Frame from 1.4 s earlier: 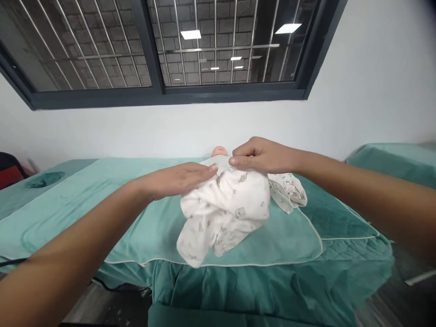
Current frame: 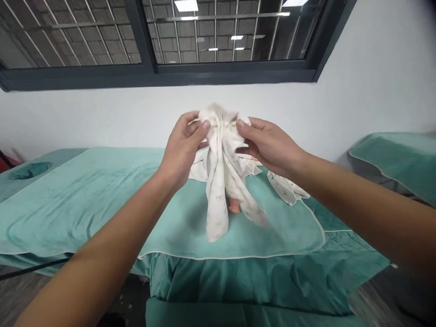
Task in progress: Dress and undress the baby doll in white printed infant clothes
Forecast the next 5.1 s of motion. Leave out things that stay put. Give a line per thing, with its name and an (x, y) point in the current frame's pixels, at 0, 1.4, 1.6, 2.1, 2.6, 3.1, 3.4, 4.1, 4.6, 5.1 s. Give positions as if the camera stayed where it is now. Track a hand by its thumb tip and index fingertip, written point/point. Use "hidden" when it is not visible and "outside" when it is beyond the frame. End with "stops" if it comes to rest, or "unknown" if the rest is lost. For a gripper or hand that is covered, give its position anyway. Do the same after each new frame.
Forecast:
baby doll: (234, 202) (234, 202) (234, 202) (234, 202) (234, 202) (213, 149) (216, 154) (164, 156) (148, 162) (151, 164)
white printed baby pants: (223, 159) (221, 195) (220, 189) (221, 189) (198, 190) (190, 188) stops
left hand: (215, 125)/(211, 124) (221, 164)/(219, 166) (217, 167)/(214, 169) (220, 166)/(216, 165) (203, 183)/(198, 180) (217, 173)/(213, 170) (216, 160)/(217, 164) (155, 158)/(162, 161) (137, 164)/(143, 167) (135, 163)/(131, 163)
right hand: (237, 121)/(231, 137) (214, 213)/(212, 206) (223, 203)/(221, 199) (215, 193)/(214, 183) unknown

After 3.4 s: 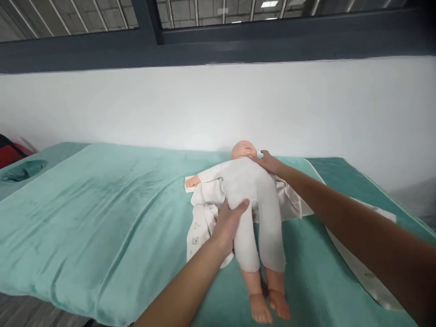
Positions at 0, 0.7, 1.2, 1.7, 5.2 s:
baby doll: (249, 186) (163, 180) (141, 177) (147, 174) (147, 174)
white printed baby pants: (203, 232) (203, 232) (203, 232) (203, 232) outside
white baby shirt: (287, 200) (287, 200) (287, 200) (287, 200) outside
left hand: (249, 200)/(245, 195) (151, 184)/(163, 183) (129, 184)/(140, 183) (128, 180)/(125, 177) outside
right hand: (249, 157)/(261, 151) (184, 151)/(194, 149) (158, 154)/(164, 149) (206, 152)/(209, 162) outside

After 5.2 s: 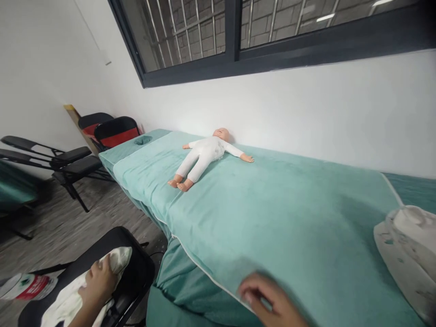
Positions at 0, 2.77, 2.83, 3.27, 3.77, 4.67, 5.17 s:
white baby shirt with teal print: (412, 263) (412, 263) (412, 263) (412, 263) (402, 257) (310, 215) (285, 206)
white baby pants with teal print: hidden outside outside outside outside (356, 209) (313, 190)

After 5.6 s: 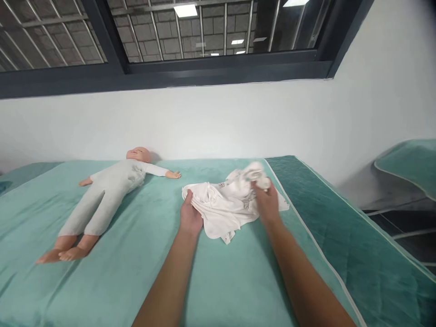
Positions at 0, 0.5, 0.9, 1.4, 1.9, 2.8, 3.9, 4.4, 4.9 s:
white baby shirt with teal print: (221, 209) (221, 202) (226, 201) (229, 204) (224, 205) (228, 210) (233, 252) (224, 220) (226, 208)
white baby pants with teal print: (251, 182) (280, 192) (303, 200) (320, 216) stops
left hand: (193, 189)/(206, 184) (187, 189)/(197, 182) (191, 188)/(200, 183) (210, 196)/(211, 191) (208, 191)/(208, 188) (226, 184)/(228, 186) (210, 191)/(217, 183) (207, 197)/(212, 196) (156, 193)/(176, 178)

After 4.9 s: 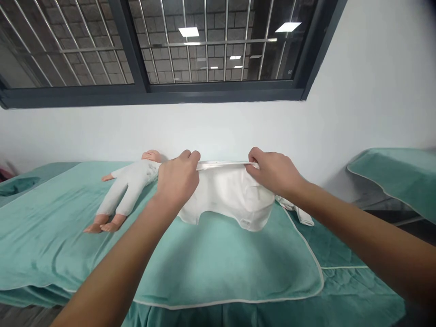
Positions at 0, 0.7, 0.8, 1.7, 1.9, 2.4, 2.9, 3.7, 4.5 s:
white baby shirt with teal print: (225, 192) (223, 186) (223, 187) (225, 211) (221, 212) (220, 208) (219, 199) stops
left hand: (185, 172)/(195, 165) (186, 166)/(194, 161) (185, 168)/(192, 162) (184, 186)/(179, 181) (199, 195)/(198, 187) (208, 189)/(202, 182) (211, 181)/(204, 175) (211, 179)/(205, 174) (211, 182)/(205, 179)
right hand: (251, 167)/(253, 166) (252, 170)/(248, 166) (259, 169)/(255, 166) (266, 181)/(266, 182) (245, 191)/(241, 187) (226, 192)/(230, 180) (225, 182)/(231, 174) stops

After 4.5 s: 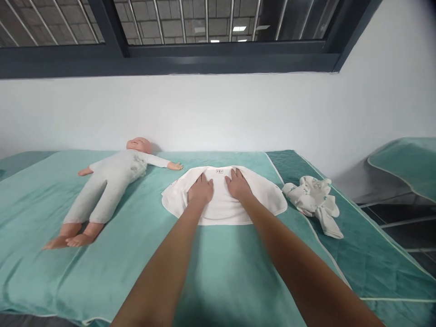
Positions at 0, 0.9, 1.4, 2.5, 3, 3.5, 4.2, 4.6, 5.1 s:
left hand: (211, 179)/(203, 174) (162, 194)/(161, 192) (158, 184)/(156, 186) (170, 187)/(172, 189) (201, 216)/(194, 229) (199, 213)/(191, 227) (237, 218)/(232, 220) (266, 224)/(265, 211) (271, 225)/(265, 230)
right hand: (228, 177)/(233, 169) (221, 194)/(226, 182) (222, 194)/(226, 182) (196, 191)/(197, 181) (194, 185)/(194, 180) (220, 194)/(219, 185) (274, 180)/(277, 185) (283, 173)/(285, 169) (285, 184)/(282, 174)

